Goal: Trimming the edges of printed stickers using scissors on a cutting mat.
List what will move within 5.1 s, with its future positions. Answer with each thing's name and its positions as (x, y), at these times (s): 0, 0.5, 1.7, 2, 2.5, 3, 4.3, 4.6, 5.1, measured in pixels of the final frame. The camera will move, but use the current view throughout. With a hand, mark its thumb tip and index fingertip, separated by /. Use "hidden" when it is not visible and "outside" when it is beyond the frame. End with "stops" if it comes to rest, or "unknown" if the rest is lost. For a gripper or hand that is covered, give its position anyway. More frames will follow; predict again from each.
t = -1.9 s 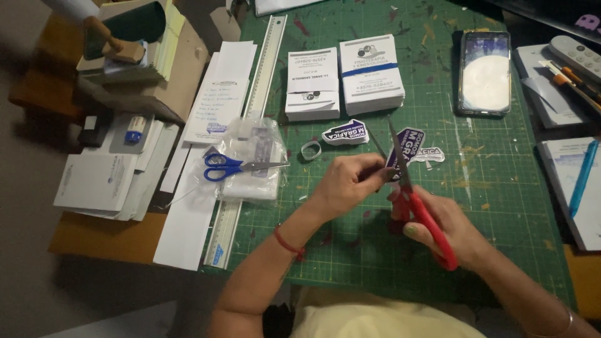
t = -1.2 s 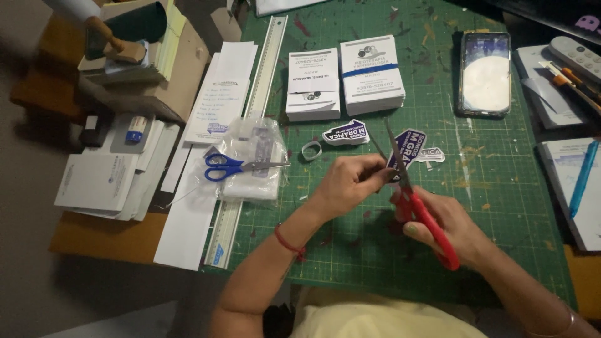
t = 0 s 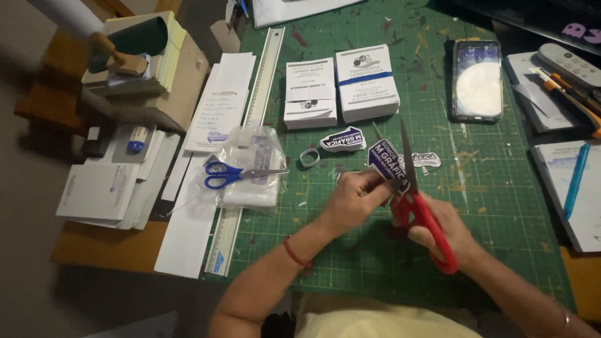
red-handled scissors: (413, 195) (413, 194) (410, 199) (416, 208) (393, 121) (240, 103) (241, 117) stops
blue-handled scissors: (240, 175) (240, 175) (240, 175) (240, 175) (240, 175) (240, 175) hidden (386, 144) (391, 157)
purple printed sticker: (390, 165) (389, 162) (383, 164) (348, 140) (289, 158) (376, 235) (391, 170) (378, 157) (388, 166)
left hand: (400, 185)/(390, 204) (397, 186)/(386, 205) (384, 180)/(382, 194) (355, 155)/(362, 163) (310, 167)/(321, 174) (379, 240)/(394, 222) (388, 182)/(391, 166) (383, 168)/(393, 162) (390, 180)/(404, 178)
right hand: (410, 230)/(397, 217) (409, 232)/(401, 220) (412, 233)/(402, 217) (430, 233)/(415, 199) (423, 148)/(410, 125) (252, 109)/(260, 117) (414, 168)/(404, 154) (432, 132)/(424, 111) (415, 187)/(400, 183)

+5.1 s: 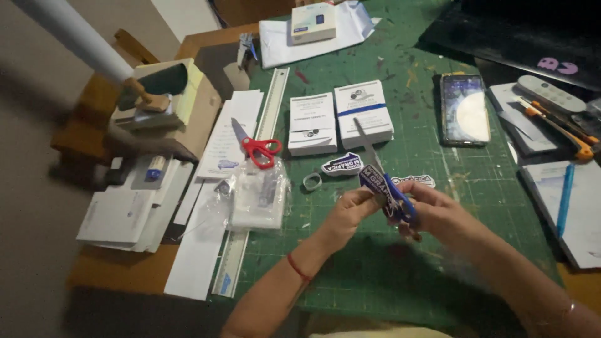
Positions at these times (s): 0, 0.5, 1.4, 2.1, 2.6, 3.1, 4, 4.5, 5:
red-handled scissors: (250, 146) (250, 146) (247, 133) (343, 186) (401, 184) (419, 186) (412, 193) (344, 154) (367, 163)
blue-handled scissors: (387, 180) (476, 149) (411, 184) (483, 172) (443, 180) (460, 182) (435, 176) (501, 214) (408, 215)
purple printed sticker: (377, 186) (379, 230) stops
left hand: (382, 200)/(396, 198) (373, 236)/(361, 224) (240, 141)/(244, 142) (328, 185)/(315, 168) (371, 164)/(351, 133) (366, 160)/(363, 141) (384, 193)/(378, 181) (319, 168)/(331, 137) (345, 179)/(354, 144)
right hand: (406, 206)/(394, 203) (470, 168)/(430, 164) (409, 208)/(405, 207) (433, 195)/(437, 160) (421, 216)/(416, 198) (429, 210)/(427, 192) (415, 210)/(406, 186) (502, 246)/(473, 221) (414, 242)/(396, 223)

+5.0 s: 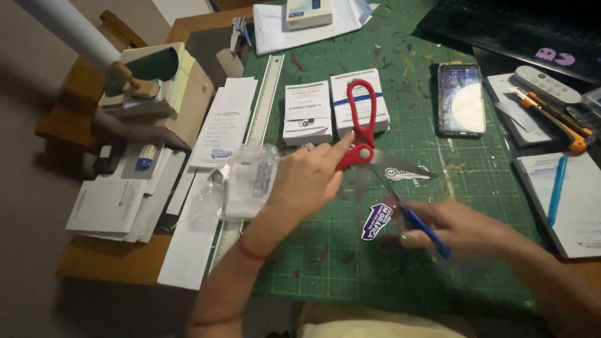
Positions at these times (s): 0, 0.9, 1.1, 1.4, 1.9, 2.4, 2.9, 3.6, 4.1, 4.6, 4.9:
red-handled scissors: (363, 153) (376, 153) (382, 155) (361, 141) (345, 134) (356, 141) (347, 134) (358, 143) (315, 117) (343, 134) (331, 127)
blue-handled scissors: (402, 207) (397, 181) (401, 179) (397, 181) (405, 176) (406, 172) (406, 174) (407, 173) (398, 177) (406, 171) (407, 176)
left hand: (340, 170)/(350, 134) (349, 174)/(362, 141) (351, 172)/(368, 140) (335, 165)/(346, 125) (324, 159)/(328, 123) (335, 166)/(343, 131) (321, 156)/(328, 120) (334, 166)/(344, 131) (298, 146)/(300, 112) (325, 161)/(333, 125) (312, 154)/(318, 118)
right hand: (409, 233)/(391, 214) (392, 206)/(390, 194) (396, 206)/(392, 196) (394, 210)/(394, 207) (400, 199)/(401, 202) (396, 195)/(394, 188) (402, 199)/(400, 196) (395, 194)/(392, 190) (395, 207)/(395, 200) (395, 199)/(399, 196) (404, 208)/(408, 202)

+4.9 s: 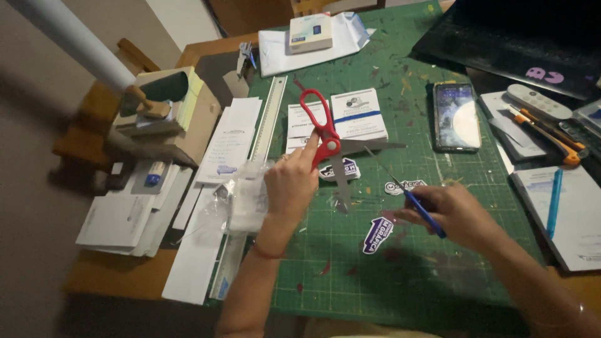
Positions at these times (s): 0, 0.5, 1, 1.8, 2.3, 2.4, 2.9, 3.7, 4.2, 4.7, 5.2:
red-handled scissors: (332, 146) (319, 141) (357, 159) (326, 145) (342, 159) (317, 148) (364, 173) (349, 157) (360, 168) (352, 164) (362, 159)
blue-handled scissors: (406, 192) (401, 195) (413, 184) (396, 220) (391, 222) (402, 214) (389, 218) (389, 204) (382, 228) (395, 219) (395, 212)
left hand: (314, 171)/(319, 137) (298, 158)/(304, 132) (347, 182)/(341, 150) (319, 158)/(315, 134) (331, 168)/(332, 146) (314, 163)/(310, 138) (331, 181)/(349, 154) (324, 175)/(336, 148) (331, 177)/(348, 154) (329, 189)/(340, 158) (339, 192)/(345, 161)
right hand: (403, 222)/(407, 216) (397, 221)/(400, 220) (403, 209)/(403, 197) (404, 242)/(393, 217) (398, 244)/(386, 221) (408, 237)/(400, 227) (387, 243)/(390, 235) (385, 236)/(391, 228) (376, 262)/(378, 232) (394, 242)/(391, 225) (394, 238)/(389, 224)

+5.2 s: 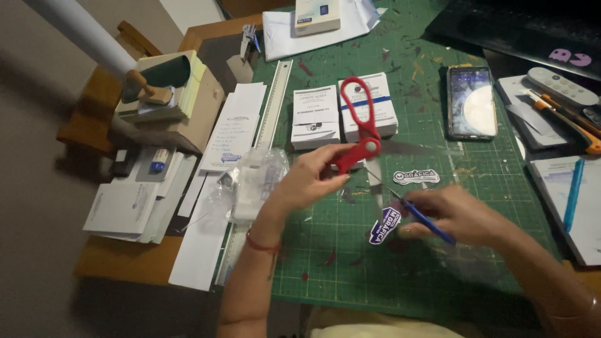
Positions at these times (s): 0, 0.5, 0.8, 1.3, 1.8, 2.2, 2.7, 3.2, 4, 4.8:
red-handled scissors: (371, 146) (371, 148) (388, 167) (359, 138) (387, 159) (363, 141) (377, 144) (367, 134) (359, 128) (320, 106)
blue-handled scissors: (405, 202) (408, 199) (408, 199) (407, 200) (408, 202) (399, 215) (408, 203) (405, 198) stops
left hand: (347, 181)/(353, 149) (347, 182)/(349, 156) (355, 192)/(360, 167) (337, 174)/(339, 147) (357, 188)/(357, 163) (339, 176)/(337, 152) (350, 178)/(346, 155) (348, 175)/(341, 150) (341, 169)/(333, 146) (316, 150)/(305, 130)
right hand: (403, 229)/(397, 214) (406, 225)/(402, 216) (403, 223)/(399, 206) (403, 225)/(395, 212) (404, 226)/(395, 196) (400, 238)/(389, 208) (405, 227)/(397, 217) (413, 221)/(398, 218) (410, 225)/(399, 216) (410, 224)/(411, 221)

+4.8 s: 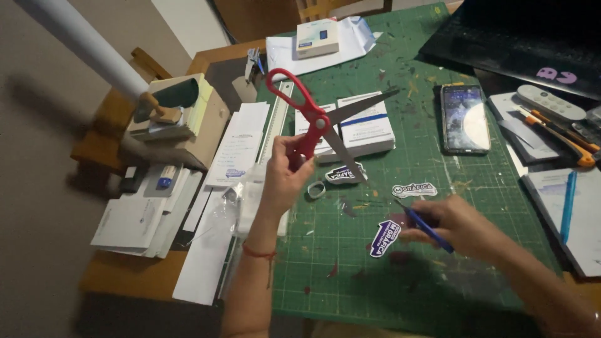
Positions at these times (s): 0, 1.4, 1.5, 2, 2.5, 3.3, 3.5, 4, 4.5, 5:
red-handled scissors: (320, 123) (303, 125) (312, 126) (365, 150) (368, 148) (222, 116) (223, 122) (254, 148) (258, 148) (258, 148)
blue-handled scissors: (408, 209) (415, 217) (415, 207) (406, 214) (416, 204) (419, 197) (423, 196) (435, 181) (433, 179) (418, 193)
left hand: (317, 164)/(306, 145) (301, 161)/(290, 143) (306, 163)/(298, 146) (348, 186)/(343, 164) (347, 183)/(342, 164) (223, 133)/(213, 116) (228, 134)/(213, 120) (260, 147)/(243, 156) (388, 253)/(381, 219) (391, 229)/(379, 226)
right hand: (409, 235)/(410, 232) (418, 240)/(418, 230) (414, 237)/(417, 228) (404, 239)/(401, 223) (409, 232)/(418, 228) (417, 224)/(422, 215) (420, 222)/(425, 214) (424, 209)/(433, 194) (422, 206)/(430, 186) (405, 217)/(410, 199)

